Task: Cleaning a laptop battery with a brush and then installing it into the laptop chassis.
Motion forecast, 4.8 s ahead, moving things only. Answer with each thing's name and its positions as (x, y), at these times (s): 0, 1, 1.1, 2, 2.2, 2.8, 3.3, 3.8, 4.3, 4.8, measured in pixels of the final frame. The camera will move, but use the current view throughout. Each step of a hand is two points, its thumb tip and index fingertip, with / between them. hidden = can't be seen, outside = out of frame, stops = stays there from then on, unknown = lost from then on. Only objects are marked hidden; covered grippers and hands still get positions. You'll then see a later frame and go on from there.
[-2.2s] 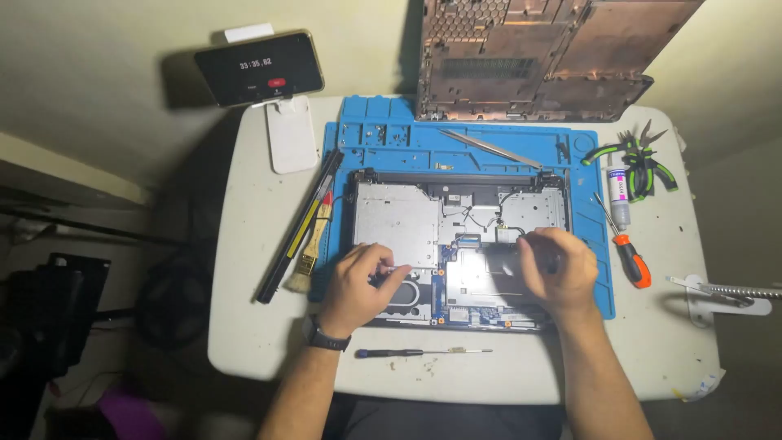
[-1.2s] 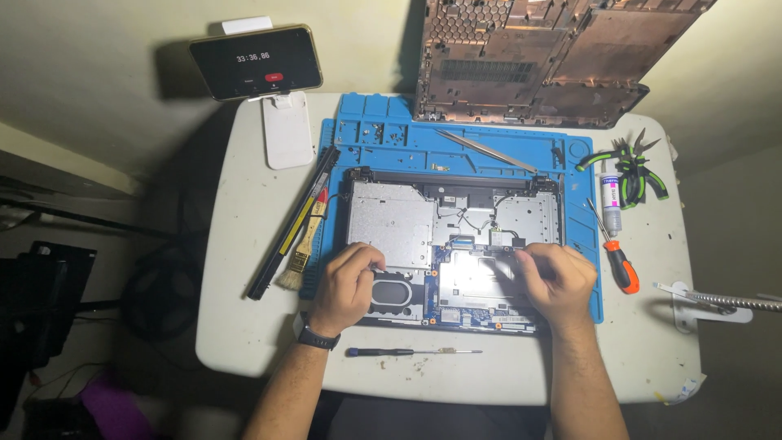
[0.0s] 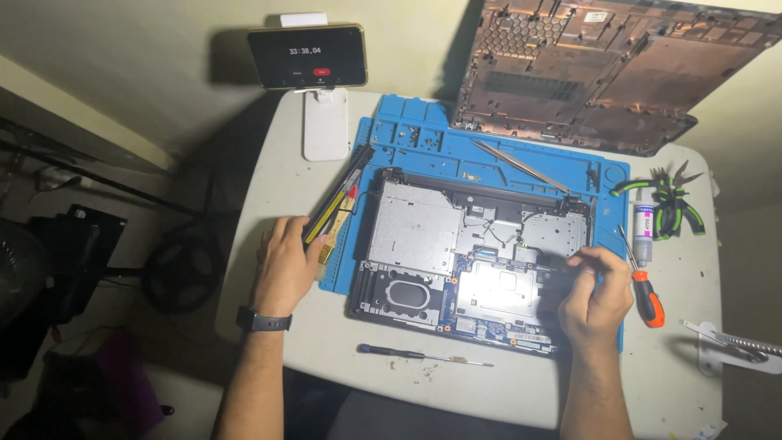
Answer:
long black laptop battery: (323, 213) (393, 200) (413, 210) (483, 260) (517, 258) (533, 261) (501, 278) (484, 279) stops
wooden brush with red tip: (337, 224) (337, 224) (337, 224) (337, 224) (337, 224) (342, 214) (534, 256) (492, 213) (490, 246) (468, 241)
left hand: (322, 237)/(307, 221) (362, 252)/(350, 217) (379, 261)/(369, 221) (459, 275)/(483, 298) (472, 291)/(464, 322) (338, 236)/(333, 230) (495, 241)/(482, 234) (472, 191)/(468, 196) (474, 221)/(464, 228) (461, 215)/(452, 219)
right hand: (597, 267)/(584, 249) (603, 263)/(604, 252) (603, 261)/(606, 251) (504, 277)/(470, 256) (529, 238)/(503, 252) (547, 247)/(520, 244) (519, 269)/(502, 231) (501, 271)/(490, 235) (499, 270)/(489, 234) (495, 271)/(484, 237)

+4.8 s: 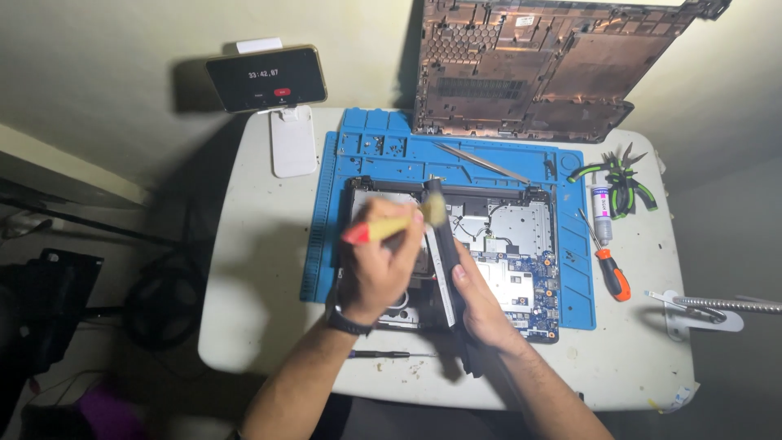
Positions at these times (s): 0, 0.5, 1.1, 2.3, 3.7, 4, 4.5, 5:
long black laptop battery: (450, 275) (446, 274) (453, 277) (474, 257) (530, 241) (532, 241) (496, 270) (472, 285)
wooden brush with red tip: (393, 225) (391, 212) (349, 186) (437, 253) (438, 306) (432, 303) (433, 323) (418, 266)
left hand: (417, 213)/(410, 218) (411, 199)/(404, 207) (376, 180)/(367, 181) (457, 247)/(451, 248) (454, 303)/(445, 304) (448, 303)/(444, 296) (456, 318)/(454, 319) (440, 255)/(438, 256)
right hand: (463, 266)/(452, 236) (461, 266)/(451, 230) (462, 275)/(439, 240) (494, 257)/(487, 226) (543, 232)/(528, 216) (545, 232)/(533, 205) (524, 243)/(472, 220) (479, 257)/(440, 244)

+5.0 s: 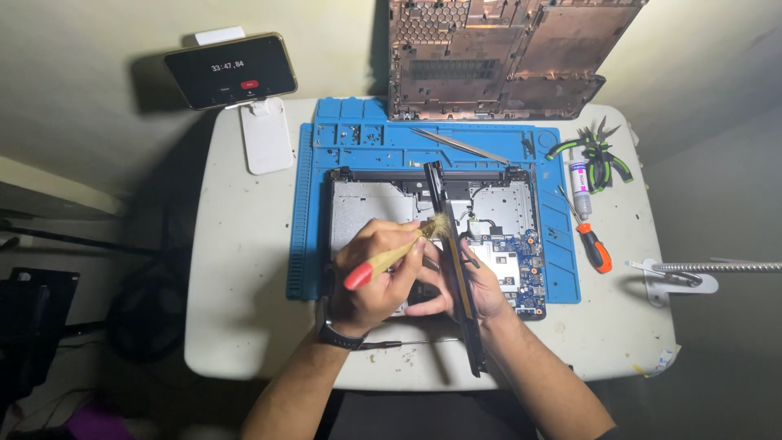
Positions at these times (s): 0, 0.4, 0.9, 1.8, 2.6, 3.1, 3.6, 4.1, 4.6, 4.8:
long black laptop battery: (455, 269) (454, 276) (440, 274) (457, 245) (506, 228) (526, 227) (509, 232) (511, 232) (478, 244) (448, 261)
wooden brush with red tip: (396, 254) (369, 222) (387, 247) (420, 267) (422, 337) (370, 340) (404, 320) (404, 321) (424, 294) (408, 246)
left hand: (419, 241)/(417, 242) (392, 210)/(387, 214) (401, 235)/(406, 236) (435, 261)/(428, 264) (438, 329)/(429, 329) (394, 340)/(392, 340) (423, 320)/(420, 322) (424, 314)/(419, 308) (445, 284)/(440, 285) (426, 233)/(422, 234)
right hand: (460, 240)/(420, 231) (458, 243)/(404, 249) (431, 252)/(396, 227) (467, 231)/(454, 195) (520, 230)/(516, 196) (546, 224)/(546, 190) (525, 230)/(522, 195) (532, 221)/(526, 194) (493, 233)/(490, 197) (466, 245)/(457, 210)

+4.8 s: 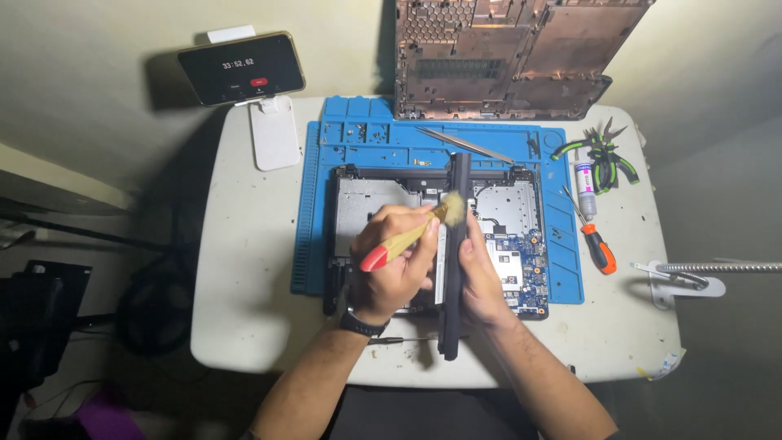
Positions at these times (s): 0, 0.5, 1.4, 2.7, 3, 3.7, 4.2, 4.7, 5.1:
long black laptop battery: (453, 254) (451, 248) (512, 223) (469, 259) (464, 263) (457, 271) (454, 258) (441, 262) (444, 262)
wooden brush with red tip: (413, 235) (394, 184) (444, 298) (411, 265) (397, 235) (371, 206) (328, 207) (376, 207) (382, 201)
left hand: (431, 222)/(427, 223) (416, 176)/(410, 179) (459, 297)/(453, 295) (438, 259)/(434, 256) (425, 223)/(417, 228) (396, 188)/(387, 195) (362, 193)/(354, 195) (407, 196)/(396, 197) (409, 194)/(402, 195)
right hand: (471, 238)/(463, 204) (461, 234)/(449, 197) (530, 217)/(528, 181) (476, 235)/(444, 203) (472, 244)/(441, 217) (457, 256)/(427, 221) (447, 252)/(442, 203) (430, 264)/(439, 209) (431, 259)/(442, 206)

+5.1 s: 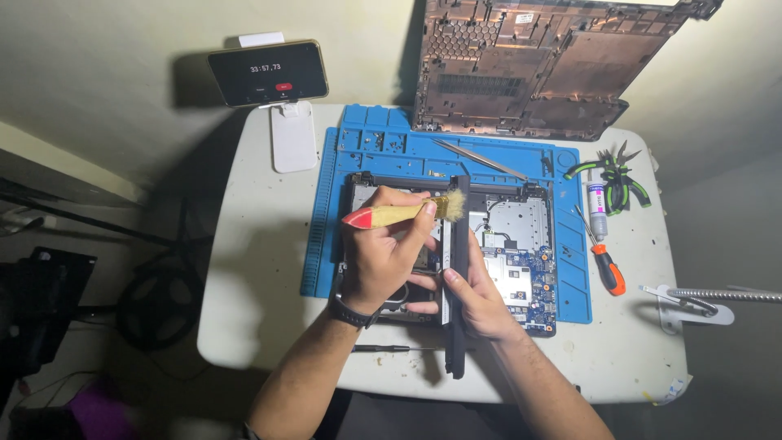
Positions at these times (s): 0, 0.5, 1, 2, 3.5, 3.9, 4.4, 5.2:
long black laptop battery: (456, 275) (475, 261) (498, 254) (515, 243) (513, 246) (476, 268) (499, 255) (476, 263)
wooden brush with red tip: (403, 213) (437, 249) (446, 287) (440, 302) (449, 307) (455, 237) (466, 272) (453, 245)
left hand: (430, 208)/(423, 207) (458, 241)/(448, 242) (468, 283)/(461, 287) (461, 303)/(455, 304) (470, 301)/(468, 301) (478, 230)/(473, 233) (487, 265)/(479, 271) (477, 233)/(472, 237)
right hand: (443, 272)/(457, 220) (496, 245)/(486, 204) (517, 241)/(518, 202) (534, 241)/(544, 209) (534, 241)/(543, 207) (496, 251)/(496, 213) (518, 243)/(522, 207) (496, 251)/(493, 215)

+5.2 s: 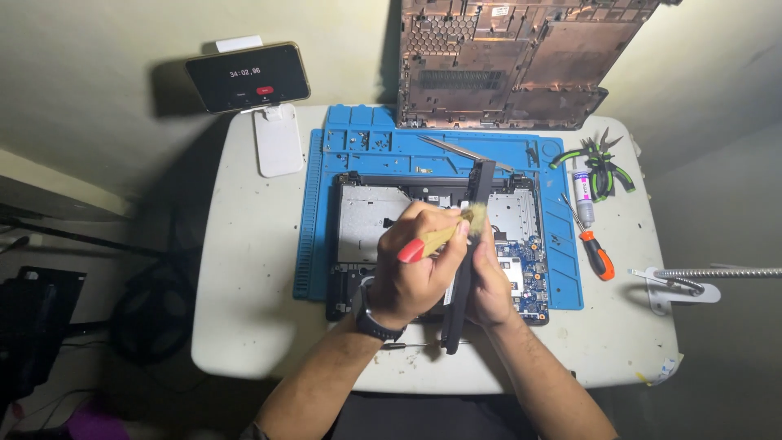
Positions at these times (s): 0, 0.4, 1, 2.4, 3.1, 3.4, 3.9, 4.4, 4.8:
long black laptop battery: (467, 255) (482, 245) (479, 248) (463, 256) (491, 244) (460, 258) (513, 232) (526, 228) (514, 234)
wooden brush with red tip: (440, 237) (454, 256) (453, 246) (444, 195) (443, 277) (440, 193) (449, 298) (331, 284) (291, 241)
left hand: (462, 224)/(458, 228) (474, 248)/(466, 252) (474, 241)/(468, 245) (464, 186)/(457, 189) (464, 274)/(458, 274) (461, 186)/(451, 190) (464, 295)/(457, 296) (353, 279)/(347, 277) (294, 252)/(289, 246)
right hand: (485, 242)/(480, 207) (502, 232)/(500, 198) (498, 236)/(497, 204) (479, 239)/(475, 198) (510, 235)/(513, 201) (476, 242)/(472, 202) (534, 226)/(538, 192) (547, 220)/(551, 185) (532, 223)/(530, 183)

